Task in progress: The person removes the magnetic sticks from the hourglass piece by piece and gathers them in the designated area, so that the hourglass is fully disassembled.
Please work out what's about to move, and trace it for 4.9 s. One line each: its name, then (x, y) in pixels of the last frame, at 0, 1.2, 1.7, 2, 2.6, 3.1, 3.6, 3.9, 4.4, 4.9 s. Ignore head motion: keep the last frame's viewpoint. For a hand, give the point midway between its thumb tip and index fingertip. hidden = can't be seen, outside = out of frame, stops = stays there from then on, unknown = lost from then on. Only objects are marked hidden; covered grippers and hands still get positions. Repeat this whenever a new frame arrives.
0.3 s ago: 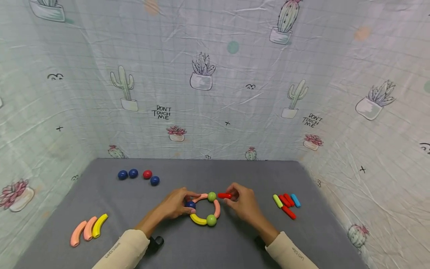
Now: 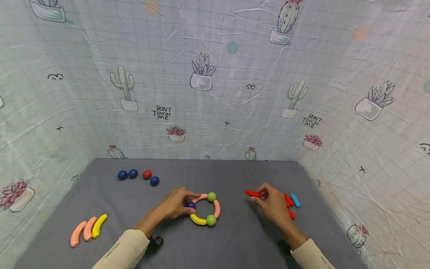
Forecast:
red straight magnetic stick: (253, 194) hidden (297, 211) stops
yellow curved magnetic stick: (198, 220) (198, 220) (198, 220) (198, 220) (196, 222) (197, 220) (199, 214) (199, 214) (199, 215) (169, 211)
green magnetic ball: (211, 220) (211, 220) (211, 220) (210, 217) (207, 220) (210, 219) (210, 212) stops
pink curved magnetic stick: (201, 197) (201, 197) (201, 197) (201, 197) (201, 197) (203, 195) (204, 189) stops
blue magnetic ball: (191, 205) (191, 205) (190, 205) (190, 204) (190, 203) (191, 201) (194, 193) stops
left hand: (196, 205) (196, 205) (196, 205) (196, 205) (196, 203) (197, 201) (202, 218) (202, 219) (200, 219) (170, 213)
right hand: (253, 197) (290, 203) (233, 203) (201, 217) (194, 226) (206, 218) (207, 214) stops

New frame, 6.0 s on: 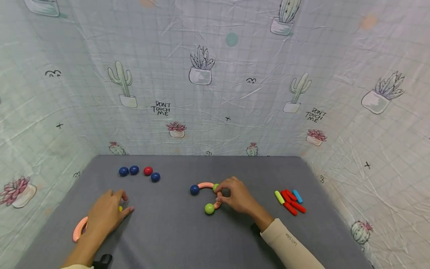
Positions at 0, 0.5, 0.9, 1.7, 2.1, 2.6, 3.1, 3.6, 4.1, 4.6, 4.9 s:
yellow curved magnetic stick: (120, 209) (109, 217) stops
green magnetic ball: (210, 208) (207, 211) (200, 208) (190, 203) (158, 187) (136, 180) stops
pink curved magnetic stick: (218, 205) (217, 204) (211, 210) (211, 210) (212, 211) (205, 209) (201, 208) (199, 206) (202, 208) (198, 211) (175, 205)
green magnetic ball: (216, 188) (217, 191) (220, 196) (221, 199) (222, 201) (218, 204) (214, 207) (212, 206) stops
pink curved magnetic stick: (206, 185) (207, 186) (212, 187) (215, 188) (217, 189) (218, 190) (218, 191) (217, 191) (217, 191) (217, 191) (218, 196)
blue magnetic ball: (194, 190) (195, 190) (202, 185) (206, 185) (207, 186) (212, 184) (213, 185) stops
left hand: (127, 207) (172, 203) (203, 212) (194, 206) (162, 189) (138, 180) (138, 179) (171, 190) (203, 212) (199, 212) (177, 207)
right hand: (213, 197) (215, 199) (213, 202) (215, 203) (218, 204) (215, 207) (213, 209) (211, 209) stops

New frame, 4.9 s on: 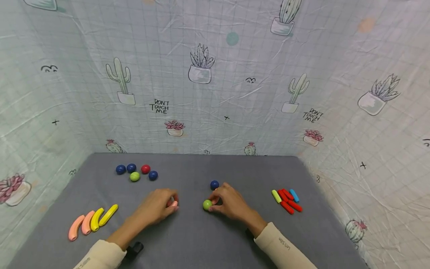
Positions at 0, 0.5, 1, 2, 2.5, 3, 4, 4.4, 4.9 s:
pink curved magnetic stick: (174, 203) (130, 207) (128, 210) (123, 217) stops
green magnetic ball: (207, 205) (207, 205) (203, 204) (199, 207) (194, 207) (156, 204) (150, 186) (147, 180) (147, 180)
pink curved magnetic stick: (216, 195) (216, 204) (214, 206) (211, 211) (210, 209) (208, 207) (205, 207) (207, 208) (204, 214)
blue magnetic ball: (214, 185) hidden hidden (222, 203) (222, 203) (221, 203) (218, 206) stops
left hand: (176, 206) (134, 209) (152, 201) (203, 211) (197, 210) (162, 207) (163, 184) (206, 206) (205, 214)

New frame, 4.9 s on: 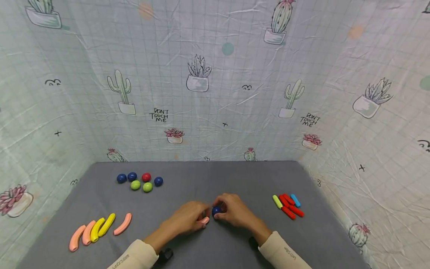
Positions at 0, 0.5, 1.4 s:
pink curved magnetic stick: (204, 220) (151, 216) (126, 223)
blue magnetic ball: (216, 211) (213, 211) (179, 194)
left hand: (205, 220) (155, 219) (124, 227)
right hand: (212, 213) (209, 213) (176, 196)

